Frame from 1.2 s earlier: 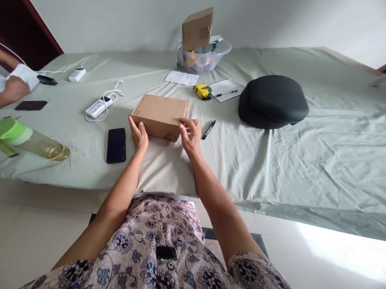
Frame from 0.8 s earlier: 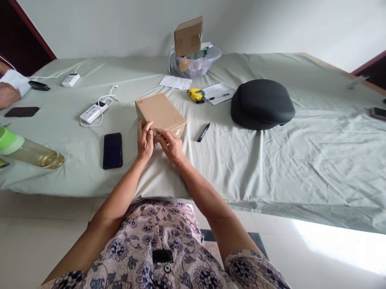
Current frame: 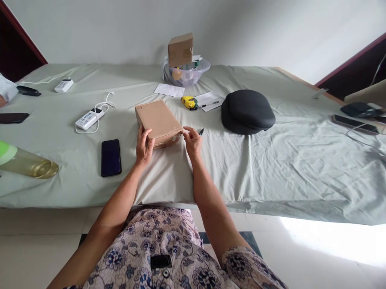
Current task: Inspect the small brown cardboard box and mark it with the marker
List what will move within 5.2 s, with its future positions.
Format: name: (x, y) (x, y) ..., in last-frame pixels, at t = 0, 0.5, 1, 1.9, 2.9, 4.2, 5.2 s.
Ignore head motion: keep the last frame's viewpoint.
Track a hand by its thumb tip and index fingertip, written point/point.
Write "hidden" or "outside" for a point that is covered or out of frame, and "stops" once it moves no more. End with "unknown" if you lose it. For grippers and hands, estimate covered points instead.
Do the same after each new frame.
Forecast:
left hand: (153, 140)/(152, 131) (153, 141)/(153, 133) (162, 149)/(159, 137) (150, 140)/(145, 133) (157, 142)/(147, 133) unknown
right hand: (181, 130)/(181, 129) (181, 131)/(178, 137) (185, 131)/(183, 142) (180, 130)/(174, 131) (177, 134)/(175, 124) (177, 134)/(176, 123) (165, 142)/(166, 132)

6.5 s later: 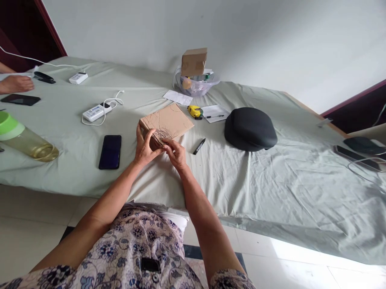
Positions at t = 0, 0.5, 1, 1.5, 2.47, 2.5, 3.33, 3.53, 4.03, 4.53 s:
small brown cardboard box: (166, 125) (169, 132) (169, 130) (167, 125) (163, 114) (163, 114) (166, 119) (166, 120) (163, 119) (159, 119)
left hand: (166, 150)/(154, 130) (161, 147)/(155, 133) (149, 138)/(146, 127) (142, 134)/(141, 127) (140, 132)/(141, 131) (140, 132)/(142, 132) (158, 142)/(151, 130) (161, 145)/(149, 128) (157, 142)/(149, 127) (151, 143)/(144, 126)
right hand: (164, 145)/(161, 140) (193, 134)/(198, 131) unknown

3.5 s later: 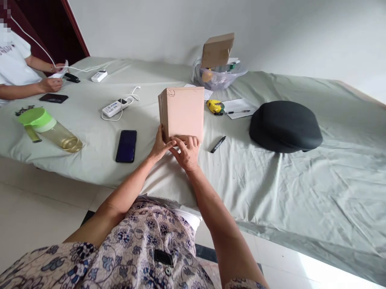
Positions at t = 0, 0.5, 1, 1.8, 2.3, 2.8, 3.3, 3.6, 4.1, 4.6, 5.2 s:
small brown cardboard box: (182, 115) (179, 114) (175, 113) (198, 126) (191, 121) (191, 126) (186, 123) (186, 119) (189, 122) (180, 119) (179, 116)
left hand: (176, 141)/(165, 123) (172, 137)/(165, 122) (166, 138)/(159, 121) (173, 152)/(171, 126) (171, 144)/(168, 122) (172, 145)/(167, 124) (172, 138)/(171, 121) (173, 138)/(169, 119) (179, 144)/(169, 127) (172, 135)/(163, 129) (167, 135)/(159, 128)
right hand: (168, 145)/(170, 137) (180, 142)/(187, 129) (195, 139)/(195, 129) (233, 136)/(230, 119) (206, 143)/(214, 128) (188, 148)/(213, 137) (190, 145)/(209, 131) (199, 138)/(216, 121) (193, 138)/(208, 131) (186, 139)/(197, 131) (187, 141)/(200, 122)

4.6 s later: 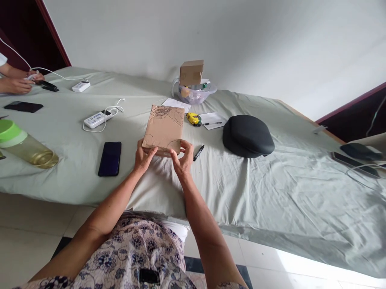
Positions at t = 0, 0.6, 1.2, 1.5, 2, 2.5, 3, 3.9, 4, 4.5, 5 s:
small brown cardboard box: (163, 131) (162, 128) (179, 146) (179, 147) (178, 145) (166, 129) (155, 124) (157, 128) (158, 129) (170, 136) (172, 136)
left hand: (156, 147)/(148, 140) (152, 146)/(144, 139) (157, 157)/(155, 146) (157, 156)/(156, 146) (152, 150)/(155, 146) (140, 140)/(148, 136) (142, 140)/(143, 138) (137, 139)/(137, 136) (135, 138)/(136, 135) (142, 140)/(139, 132) (166, 157)/(150, 135)
right hand: (170, 150)/(179, 142) (171, 151)/(182, 134) (209, 143)/(210, 137) (215, 143)/(206, 141) (212, 140)/(207, 143) (182, 145)/(180, 140) (173, 146)/(172, 140) (171, 154)/(176, 133) (172, 153)/(175, 134) (175, 149)/(175, 141) (167, 152)/(173, 144)

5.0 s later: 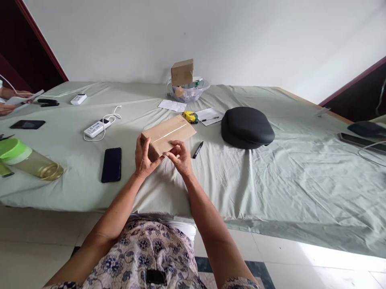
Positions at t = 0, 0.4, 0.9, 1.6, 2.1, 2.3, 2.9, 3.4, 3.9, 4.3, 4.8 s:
small brown cardboard box: (168, 136) (169, 140) (160, 141) (162, 141) (166, 145) (166, 144) (165, 144) (163, 142) stops
left hand: (165, 158)/(147, 138) (157, 158)/(144, 137) (135, 145)/(129, 133) (153, 149)/(143, 134) (155, 151)/(151, 140) (155, 151)/(151, 140) (153, 150)/(148, 136) (150, 149)/(144, 139) (149, 147)/(140, 136) stops
right hand: (164, 152)/(170, 144) (194, 137)/(198, 134) (191, 139)/(185, 140) (187, 140)/(189, 146) (191, 139)/(191, 149) (191, 139)/(189, 149) (193, 148)/(194, 145) (196, 149)/(195, 144) (196, 146)/(197, 139) (188, 147)/(186, 145) (185, 147)/(182, 147)

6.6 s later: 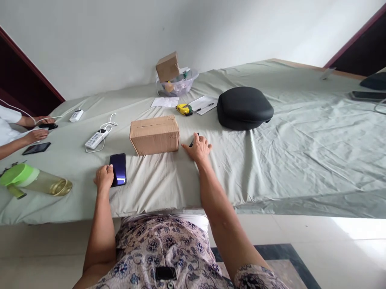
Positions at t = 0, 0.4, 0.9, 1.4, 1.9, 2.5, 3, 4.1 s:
dark blue-screened smartphone: (118, 169) (127, 172) (139, 165) (172, 150) (169, 151) (119, 166) stops
left hand: (111, 166)/(113, 168) (120, 165)/(121, 165) (131, 162)/(128, 161) (163, 148)/(160, 148) (162, 149)/(157, 148) (111, 162)/(108, 164) (115, 160)/(113, 160) (156, 147)/(140, 139)
right hand: (183, 144)/(194, 134) (193, 135)/(198, 131) (196, 127)/(190, 129) (178, 183)/(174, 174) (181, 176)/(174, 171) (181, 156)/(178, 154) (200, 147)/(196, 147) (173, 149)/(186, 128)

